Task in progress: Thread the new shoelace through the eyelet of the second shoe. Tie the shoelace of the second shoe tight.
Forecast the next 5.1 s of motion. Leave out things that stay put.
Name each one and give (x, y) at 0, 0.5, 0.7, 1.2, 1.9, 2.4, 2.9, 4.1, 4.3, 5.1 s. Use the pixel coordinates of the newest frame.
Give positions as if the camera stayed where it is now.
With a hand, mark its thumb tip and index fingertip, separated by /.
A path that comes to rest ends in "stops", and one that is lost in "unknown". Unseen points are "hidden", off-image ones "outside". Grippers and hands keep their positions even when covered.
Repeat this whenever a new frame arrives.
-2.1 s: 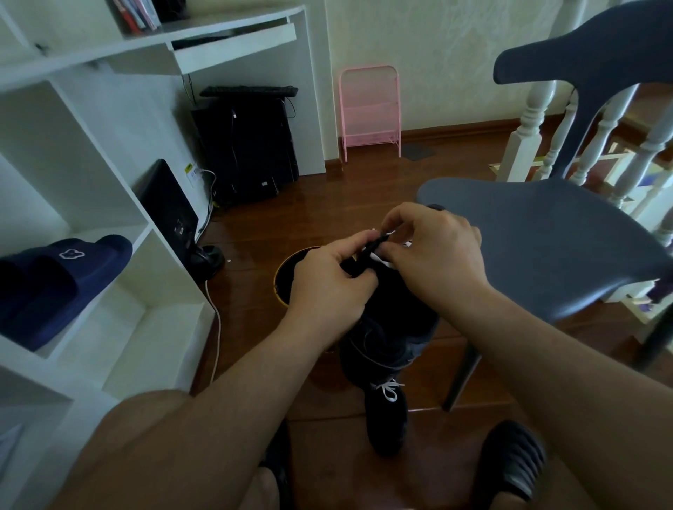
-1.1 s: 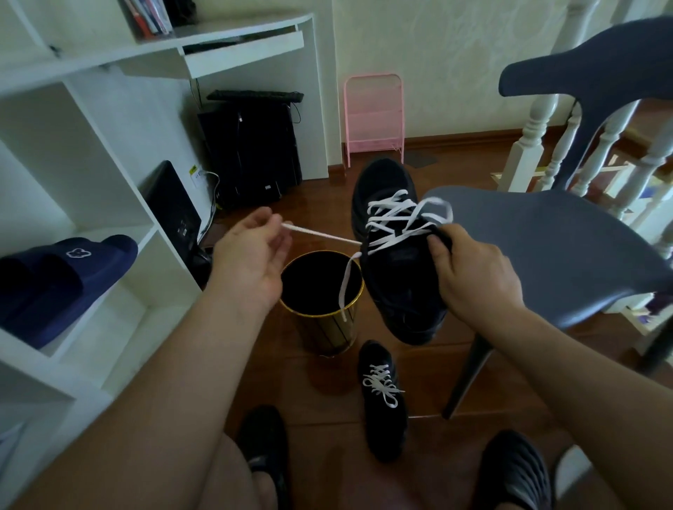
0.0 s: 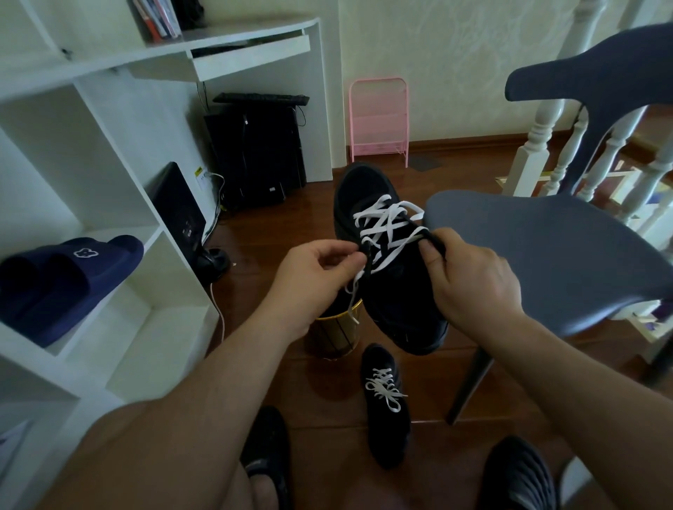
black sneaker: (389, 259) (398, 253) (392, 259) (390, 258) (390, 324) (375, 318) (379, 336) (358, 275) (364, 269) (360, 361)
white shoelace: (386, 231) (388, 227) (385, 231) (384, 229) (391, 263) (390, 270) (373, 277) (362, 238) (370, 235) (348, 333)
left hand: (361, 258)/(360, 251) (297, 232)/(295, 237) (338, 245)/(339, 246) (330, 235)/(332, 255) (388, 264)/(391, 251) (384, 266)/(387, 259) (386, 281)/(362, 272) (329, 271)/(315, 222) (330, 265)/(332, 237) (317, 347)/(320, 357)
right hand: (426, 239)/(430, 243) (435, 235)/(438, 236) (428, 238)/(431, 239) (429, 236)/(429, 237) (403, 271)/(399, 291) (392, 275)/(383, 282) (383, 288)/(376, 270) (471, 211)/(463, 207) (406, 229)/(405, 252) (366, 337)/(375, 343)

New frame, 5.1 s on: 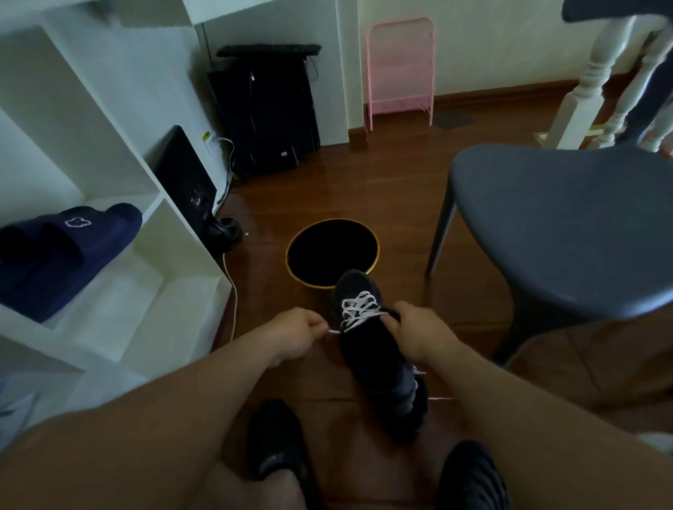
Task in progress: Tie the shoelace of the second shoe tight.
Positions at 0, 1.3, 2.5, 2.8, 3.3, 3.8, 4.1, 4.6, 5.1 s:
black sneaker: (372, 342) (327, 374) (318, 376) stops
white shoelace: (360, 310) (333, 377) (326, 383) (328, 387) (327, 387) stops
left hand: (326, 324)/(329, 336) (298, 378)/(296, 382) (313, 367)/(315, 369) (316, 374)/(317, 371) (311, 386)/(319, 377) (307, 385)/(313, 376) (316, 376)/(312, 378) (313, 378)/(314, 386) (308, 382)/(306, 388)
right hand: (380, 314)/(390, 321) (364, 408)/(364, 402) (337, 366)/(330, 365) (346, 371)/(337, 370) (342, 381)/(334, 376) (348, 382)/(339, 378) (340, 378)/(337, 371) (333, 373)/(336, 378) (331, 374)/(336, 382)

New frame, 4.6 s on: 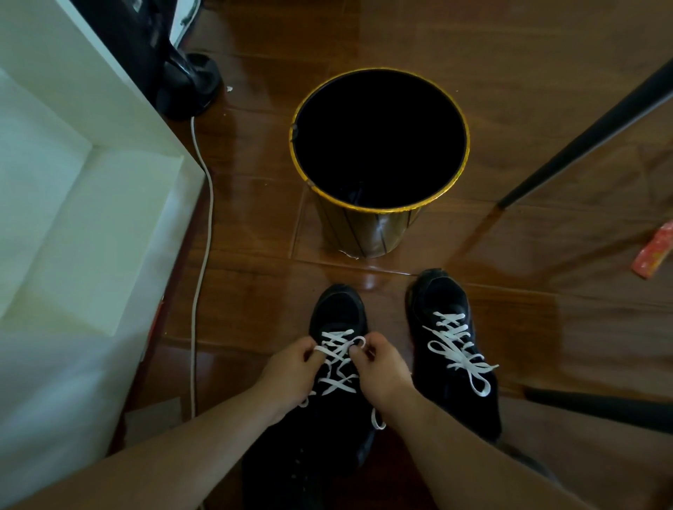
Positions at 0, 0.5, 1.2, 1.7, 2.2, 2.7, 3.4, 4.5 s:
white shoelace: (339, 363) (336, 362) (343, 367) (348, 368) (346, 371) (345, 371) (349, 376) (337, 381)
left hand: (322, 344)/(322, 357) (314, 353)/(312, 361) (320, 369)/(319, 378) (333, 364)/(339, 361) (326, 373)/(314, 375) (311, 359)/(297, 366) (328, 393)/(334, 393) (302, 403)/(297, 390)
right hand: (353, 343)/(356, 352) (350, 347)/(358, 360) (362, 366)/(359, 360) (368, 370)/(358, 367) (367, 370)/(364, 366) (376, 369)/(377, 364) (364, 394)/(363, 395) (380, 385)/(380, 386)

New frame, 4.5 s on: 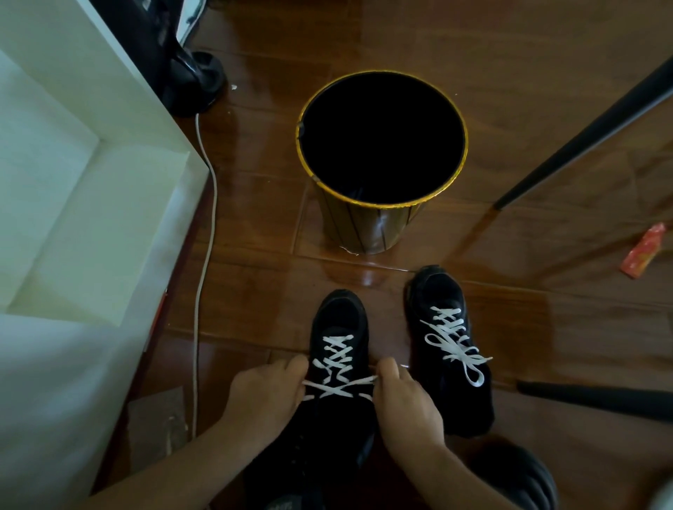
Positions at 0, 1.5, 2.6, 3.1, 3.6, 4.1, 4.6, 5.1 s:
left hand: (303, 392)/(298, 380) (308, 369)/(303, 380) (243, 347)/(242, 351) (314, 354)/(298, 379) (309, 343)/(321, 348) (343, 327)/(368, 326) (335, 337)/(343, 351) (229, 332)/(230, 346)
right hand: (378, 375)/(378, 376) (365, 365)/(362, 372) (425, 368)/(433, 376) (380, 343)/(389, 363) (370, 350)/(357, 358) (338, 356)/(342, 374) (339, 338)/(342, 337) (387, 347)/(384, 371)

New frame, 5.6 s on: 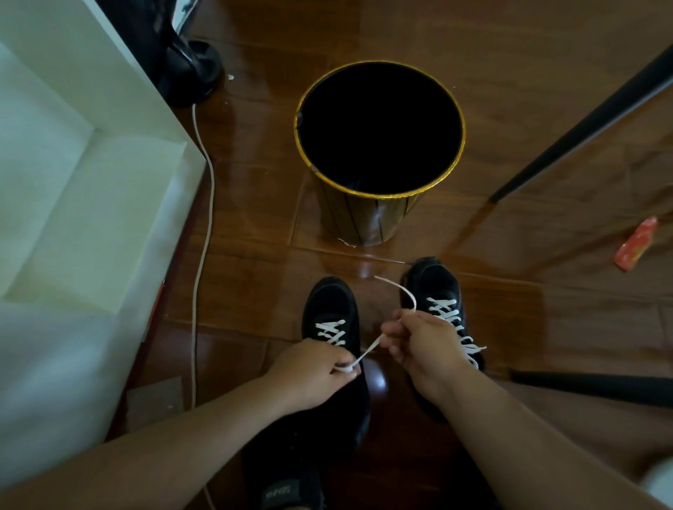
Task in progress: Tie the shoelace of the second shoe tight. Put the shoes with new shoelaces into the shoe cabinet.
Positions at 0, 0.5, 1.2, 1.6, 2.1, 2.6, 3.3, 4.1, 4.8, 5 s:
black sneaker: (336, 367) (336, 367) (336, 367) (336, 367) (336, 367) (336, 367) (336, 367) (336, 367) (343, 357) (371, 327)
white shoelace: (339, 347) (333, 354) (334, 353) (327, 347) (328, 338) (330, 337) (331, 343) (334, 349) (333, 348) (354, 316)
left hand: (357, 368)/(351, 374) (334, 346)/(336, 347) (298, 377)/(292, 380) (323, 327)/(324, 324) (339, 349)/(346, 338) (333, 345)/(328, 365) (321, 347)/(319, 364) (291, 349)/(289, 361) (326, 400)/(310, 372) (330, 354)/(327, 338)
right hand: (401, 317)/(391, 314) (353, 353)/(342, 350) (345, 357)/(344, 368) (324, 353)/(331, 365) (333, 334)/(332, 343) (337, 350)/(325, 348) (342, 355)/(336, 356) (368, 363)/(376, 369) (460, 367)/(469, 333) (459, 381)/(470, 348)

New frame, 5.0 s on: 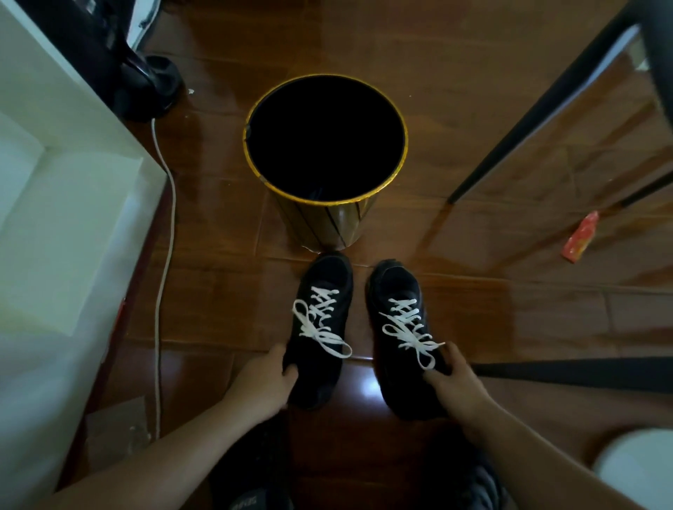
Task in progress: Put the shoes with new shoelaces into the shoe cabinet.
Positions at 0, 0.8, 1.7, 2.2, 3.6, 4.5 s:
black sneaker: (318, 329) (338, 317) (251, 297) outside outside outside
black sneaker: (405, 336) (392, 325) (412, 334) (124, 218) (57, 215) (37, 209)
white shoelace: (320, 321) (334, 311) (288, 243) (21, 192) outside outside
left hand: (295, 360)/(292, 345) (341, 406)/(318, 319) (275, 433)/(225, 277) (67, 321)/(28, 266) (39, 278)/(48, 251) (71, 253)/(83, 254)
right hand: (421, 377)/(432, 344) (355, 396)/(399, 342) (316, 436)/(439, 339) (96, 282)/(170, 219) (59, 277)/(105, 230) (111, 288)/(100, 249)

